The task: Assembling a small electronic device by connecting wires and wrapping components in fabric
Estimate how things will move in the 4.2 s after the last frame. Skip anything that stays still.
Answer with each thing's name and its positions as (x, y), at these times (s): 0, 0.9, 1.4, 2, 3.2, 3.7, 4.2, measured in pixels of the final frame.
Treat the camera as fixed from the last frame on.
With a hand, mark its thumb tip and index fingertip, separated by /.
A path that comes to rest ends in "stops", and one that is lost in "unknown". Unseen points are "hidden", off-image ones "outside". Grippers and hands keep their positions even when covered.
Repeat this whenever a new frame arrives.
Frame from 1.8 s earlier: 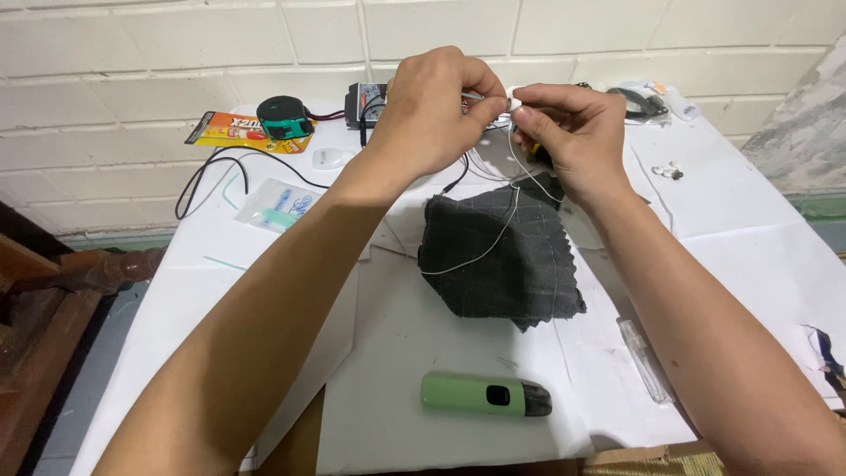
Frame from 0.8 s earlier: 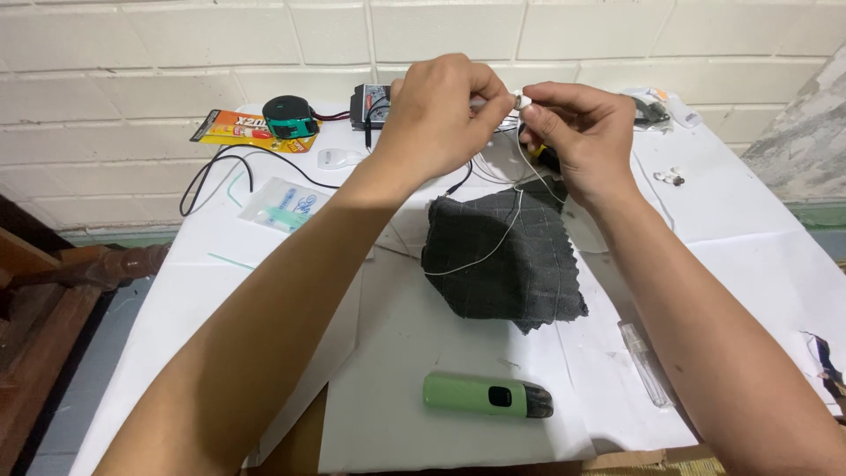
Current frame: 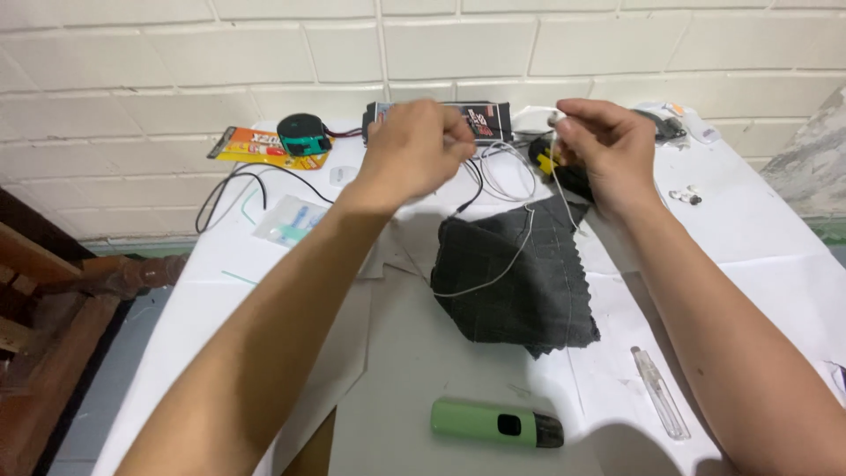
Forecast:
white wired earphones: (549, 172) (538, 162) (478, 231) (457, 240) (565, 175) (553, 178) (542, 181)
dark gray cloth: (516, 278) (507, 204) (509, 222) (495, 214) (496, 232) stops
left hand: (467, 150)/(470, 146) (507, 136)/(516, 128) (518, 173)/(515, 160) (509, 168)/(500, 158) (534, 410)/(538, 414) unknown
right hand: (556, 122)/(560, 104) (536, 164)/(542, 144) (515, 179)/(525, 166) (522, 173)/(516, 166) (583, 132)/(584, 119) (569, 144)/(570, 130) (563, 147)/(563, 135)

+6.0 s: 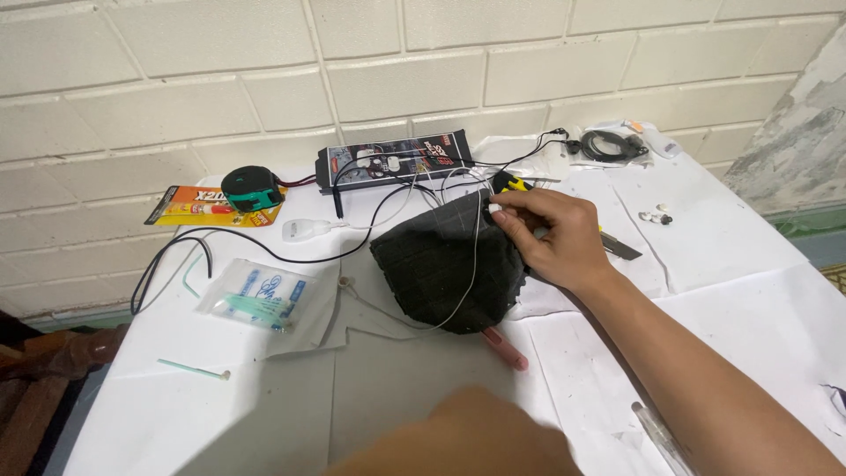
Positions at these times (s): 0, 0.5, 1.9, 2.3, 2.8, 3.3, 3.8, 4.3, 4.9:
white wired earphones: (484, 231) (484, 232) (483, 239) (503, 221) (519, 224) (515, 225) (493, 219) (486, 257) (507, 242)
thin cotton swab: hidden hidden (398, 422) (444, 314) (493, 199) (495, 193) (496, 186) hidden hidden
left hand: outside (501, 433)/(515, 416) (435, 463)/(414, 466) (487, 257)/(476, 266) (500, 204)/(514, 192) (501, 195)/(495, 202) (493, 177)/(498, 178) (500, 212)/(484, 208) (258, 155)/(225, 77)
right hand: (496, 213)/(493, 201) (495, 214)/(491, 202) (494, 218)/(491, 206) (505, 206)/(502, 191) (515, 204)/(506, 187) (513, 212)/(504, 196) (501, 210)/(509, 185) (506, 216)/(497, 214) (581, 153)/(570, 169)

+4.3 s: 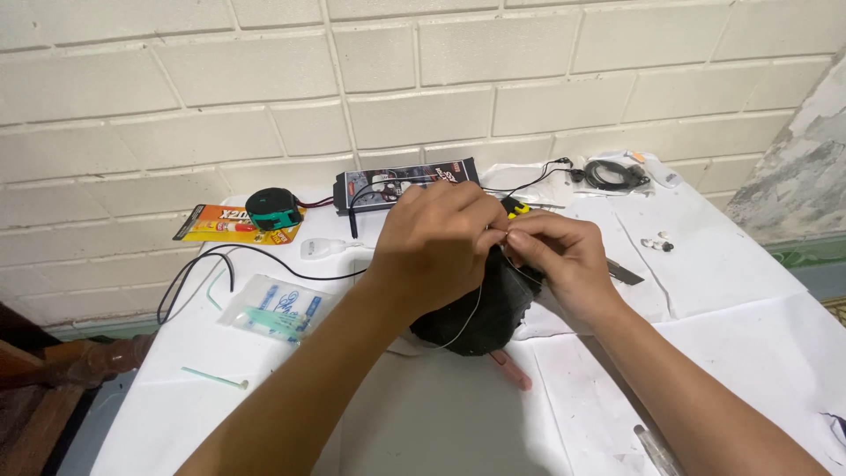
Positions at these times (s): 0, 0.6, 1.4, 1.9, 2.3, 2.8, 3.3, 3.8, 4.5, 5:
white wired earphones: (486, 271) (506, 258) (506, 258) (471, 274) (492, 253) (509, 254) (512, 251) (513, 255) stops
pink-handled small tool: (510, 369) (510, 369) (502, 234) (433, 190) (440, 220) (470, 236) (477, 237) (475, 223) (476, 218) (478, 228)
left hand: (503, 233)/(487, 229) (283, 176)/(258, 107) (500, 244)/(487, 258) (467, 227)/(465, 216) (459, 234)/(485, 228) (488, 252)/(511, 235) (499, 245)/(516, 233) (500, 232)/(509, 218) (509, 227)/(516, 209) (501, 238)/(522, 223)
right hand: (509, 236)/(500, 234) (580, 180)/(570, 194) (534, 223)/(534, 211) (486, 276)/(476, 258) (508, 250)/(509, 209) (521, 235)/(513, 213) (517, 236)/(516, 215) stops

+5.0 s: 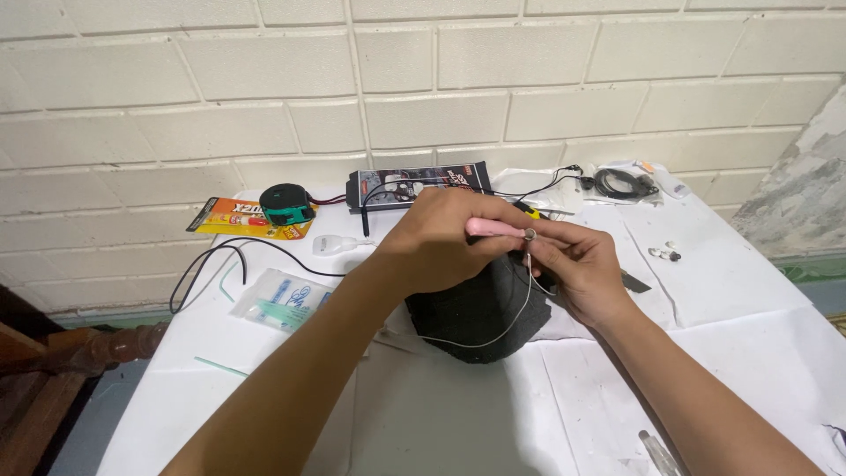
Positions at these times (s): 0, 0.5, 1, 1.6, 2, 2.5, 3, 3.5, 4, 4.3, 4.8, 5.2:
white wired earphones: (530, 259) (524, 270) (515, 277) (513, 269) (517, 268) (521, 268) (514, 270) (516, 272) (516, 267) stops
left hand: (515, 239)/(537, 225) (498, 232)/(517, 196) (478, 241)/(481, 242) (491, 236)/(480, 241) (496, 232)/(485, 243) (498, 237)/(485, 248) (496, 240)/(483, 248) (506, 243)/(494, 264) (495, 242)/(486, 251) (490, 237)/(487, 246) (499, 236)/(497, 243) (509, 243)/(507, 245)
right hand: (532, 242)/(528, 224) (521, 244)/(519, 230) (509, 254)/(506, 244) (512, 258)/(516, 231) (515, 251)/(516, 231) (520, 250)/(516, 230) (513, 259)/(516, 234) (517, 249)/(517, 235) (518, 247)/(515, 230) (526, 240)/(520, 226) (522, 247)/(529, 229) (525, 246)/(530, 229)

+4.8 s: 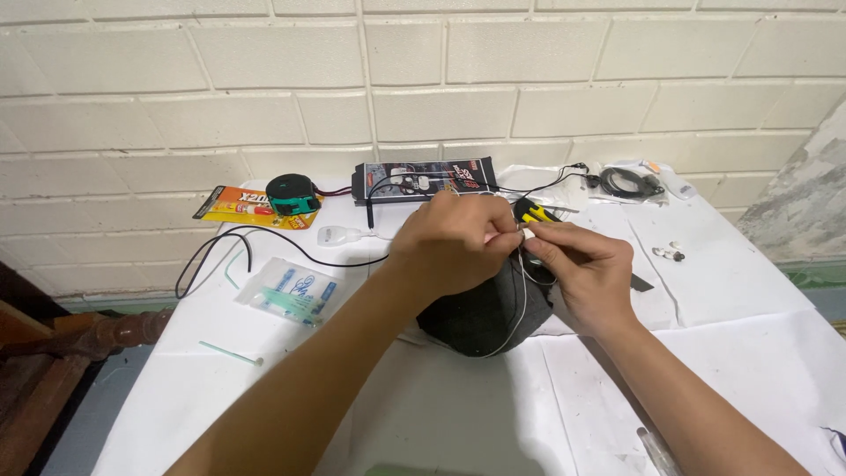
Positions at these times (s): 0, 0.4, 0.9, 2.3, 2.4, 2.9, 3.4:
white wired earphones: (522, 259) (526, 260) (532, 259) (524, 262) (510, 261) (527, 281) (531, 269)
dark gray cloth: (486, 304) (486, 304) (486, 304) (507, 263) (497, 264) stops
pink-handled small tool: hidden hidden hidden (459, 216) (450, 225) (440, 231) (452, 232)
left hand: (504, 232)/(503, 239) (514, 238)/(512, 240) (514, 234)/(500, 242) (483, 230)/(489, 196) (482, 240)/(481, 199) (475, 246)/(466, 223) (469, 251)/(469, 228)
right hand: (527, 244)/(534, 225) (530, 242)/(535, 226) (536, 236)/(533, 226) (524, 246)/(528, 231) (513, 248)/(518, 233) (505, 253)/(500, 237) (507, 246)/(493, 241)

